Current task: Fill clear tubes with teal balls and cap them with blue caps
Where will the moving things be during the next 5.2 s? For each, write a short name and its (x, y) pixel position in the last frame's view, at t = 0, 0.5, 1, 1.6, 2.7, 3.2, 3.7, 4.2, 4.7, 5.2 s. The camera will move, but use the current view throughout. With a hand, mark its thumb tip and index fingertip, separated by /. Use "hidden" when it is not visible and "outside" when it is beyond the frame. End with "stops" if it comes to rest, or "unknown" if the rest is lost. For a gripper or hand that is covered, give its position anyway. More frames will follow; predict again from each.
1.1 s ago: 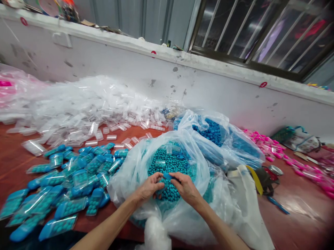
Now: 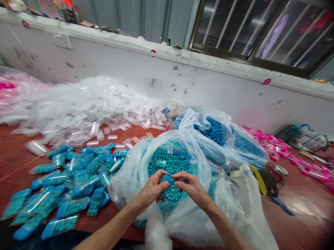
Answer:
clear tube for teal balls: (163, 189) (161, 190) (161, 194) (113, 170) hidden hidden hidden hidden hidden hidden
blue cap: (168, 180) (163, 179) (161, 183) (118, 161) hidden hidden hidden hidden hidden hidden
clear tube for teal balls: (161, 164) (161, 164) (161, 164) (161, 163) (159, 183) (158, 182) (157, 185) (159, 180) (159, 183) (160, 186)
blue cap: hidden hidden hidden hidden hidden (165, 171) (167, 170) (169, 167) (163, 175) (162, 179)
left hand: (171, 181)/(170, 176) (170, 184)/(169, 171) (167, 185)/(167, 182) (119, 166)/(120, 156) (164, 178)/(162, 180) (161, 178)/(160, 178) (162, 178)/(161, 175) (163, 175)/(163, 171) (164, 178)/(163, 170) (165, 179)/(164, 175)
right hand: (173, 182)/(171, 177) (157, 210)/(163, 169) (155, 203)/(160, 170) (162, 164)/(165, 162) (180, 160)/(180, 160) (168, 172)/(164, 171) (171, 171)/(167, 169) (172, 170)/(167, 165) (168, 176)/(165, 183) (168, 181)/(168, 187)

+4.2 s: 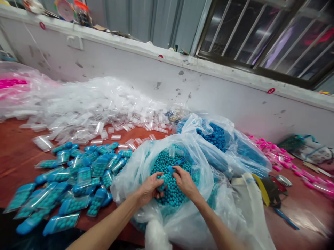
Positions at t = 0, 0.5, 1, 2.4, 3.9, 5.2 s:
blue cap: (171, 170) (166, 178) (165, 182) hidden hidden hidden
clear tube for teal balls: hidden hidden hidden hidden (168, 193) (168, 168)
translucent plastic bag of teal balls: (168, 183) (168, 183) (168, 183) (168, 183) (170, 176) (176, 175)
left hand: (165, 178)/(165, 174) (167, 181)/(165, 173) (168, 183)/(166, 178) (115, 162)/(116, 152) (156, 153)/(157, 142) (167, 145)/(171, 148)
right hand: (174, 174)/(170, 169) (171, 180)/(167, 187) (171, 185)/(170, 191) (164, 195)/(159, 179) (169, 191)/(169, 190) (165, 163)/(166, 161)

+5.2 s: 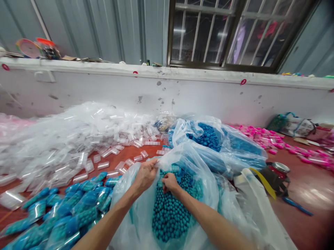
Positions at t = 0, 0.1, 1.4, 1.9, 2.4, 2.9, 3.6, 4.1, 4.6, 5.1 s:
clear tube for teal balls: (165, 186) (165, 187) (155, 200) (159, 209) (161, 212) (159, 216) (161, 218) (163, 224) hidden hidden
blue cap: hidden hidden hidden (163, 196) (163, 201) (162, 204) (161, 205) (159, 210) hidden hidden
translucent plastic bag of teal balls: (170, 198) (170, 199) (164, 207) stops
left hand: (155, 165)/(160, 166) (153, 162)/(158, 161) (161, 196)/(159, 196) (163, 202)/(164, 201) (164, 204)/(164, 194) (164, 205)/(164, 199) unknown

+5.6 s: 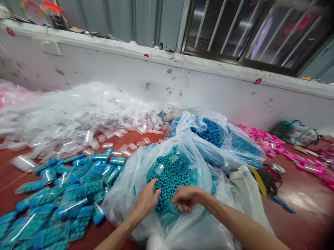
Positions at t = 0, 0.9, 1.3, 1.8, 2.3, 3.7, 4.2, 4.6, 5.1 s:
clear tube for teal balls: (176, 206) (162, 179) (161, 191) (161, 194) (155, 194) (158, 196) (158, 201) (156, 199) (155, 202)
blue cap: hidden hidden hidden hidden hidden (162, 186) (162, 190) (161, 189) (158, 193)
left hand: (159, 189)/(159, 179) (163, 176)/(164, 175) (167, 187)/(165, 188) (165, 188)/(163, 189) (159, 187)/(158, 187) (163, 191)/(163, 186) (162, 194)/(161, 183) (162, 195)/(160, 182) (160, 195)/(159, 187)
right hand: (173, 201)/(177, 206) (163, 182)/(163, 184) (183, 168)/(181, 170) (173, 182)/(173, 180) (177, 180)/(172, 176) (165, 188)/(159, 180) (165, 190)/(158, 188) (165, 189)/(159, 187) (162, 198)/(157, 204)

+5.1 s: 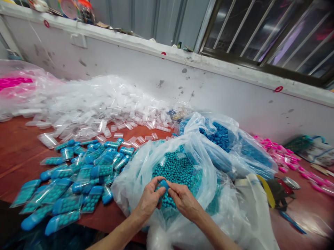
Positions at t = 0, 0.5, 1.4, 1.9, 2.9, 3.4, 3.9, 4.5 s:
clear tube for teal balls: (161, 192) (162, 191) (142, 180) hidden hidden hidden hidden hidden
blue cap: (164, 185) (165, 185) (147, 174) hidden hidden hidden hidden hidden
clear tube for teal balls: hidden hidden hidden (166, 158) (163, 167) (170, 168) (170, 172) (168, 186)
translucent plastic bag of teal balls: (170, 185) (170, 185) (170, 185) (169, 181) stops
left hand: (166, 187)/(165, 180) (169, 188)/(167, 180) (146, 174)/(146, 168) (146, 166)/(146, 154) (155, 149)/(159, 150) (166, 156)/(168, 145) (171, 173)/(170, 162) (176, 182)/(170, 183)
right hand: (169, 189)/(163, 195) (170, 189)/(166, 175) (159, 194)/(160, 174) (166, 165)/(162, 162) (162, 164)/(164, 166) (169, 162)/(172, 163) (172, 174)/(172, 168) (190, 175)/(190, 172)

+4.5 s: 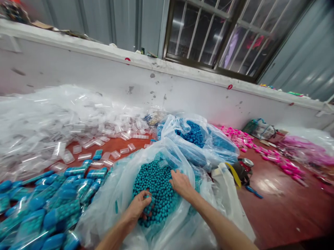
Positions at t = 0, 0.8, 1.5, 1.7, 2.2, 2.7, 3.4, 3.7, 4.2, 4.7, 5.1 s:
clear tube for teal balls: (148, 203) (148, 204) (148, 204) (148, 202) (146, 204) (147, 206) (148, 207) (148, 206) (149, 208) (151, 208) (152, 213)
blue cap: hidden hidden hidden hidden (150, 193) (151, 196) (151, 197) (151, 196) (150, 197) (150, 196) (151, 200)
left hand: (155, 196)/(151, 197) (154, 194)/(151, 197) (152, 195)/(150, 195) (152, 195)/(151, 194) (152, 198)/(150, 189) (152, 199)/(152, 188) (153, 198)/(152, 194) (154, 198)/(153, 193) (155, 199)/(155, 193) (152, 200)/(151, 188) (155, 202)/(156, 199)
right hand: (171, 181)/(170, 177) (173, 165)/(172, 165) (164, 181)/(163, 184) (165, 185)/(162, 187) (154, 192)/(152, 202) (157, 198)/(158, 208) (157, 201)/(155, 205) (157, 188)/(156, 183) (147, 219)/(148, 185) (146, 219)/(150, 188) (145, 224)/(150, 194)

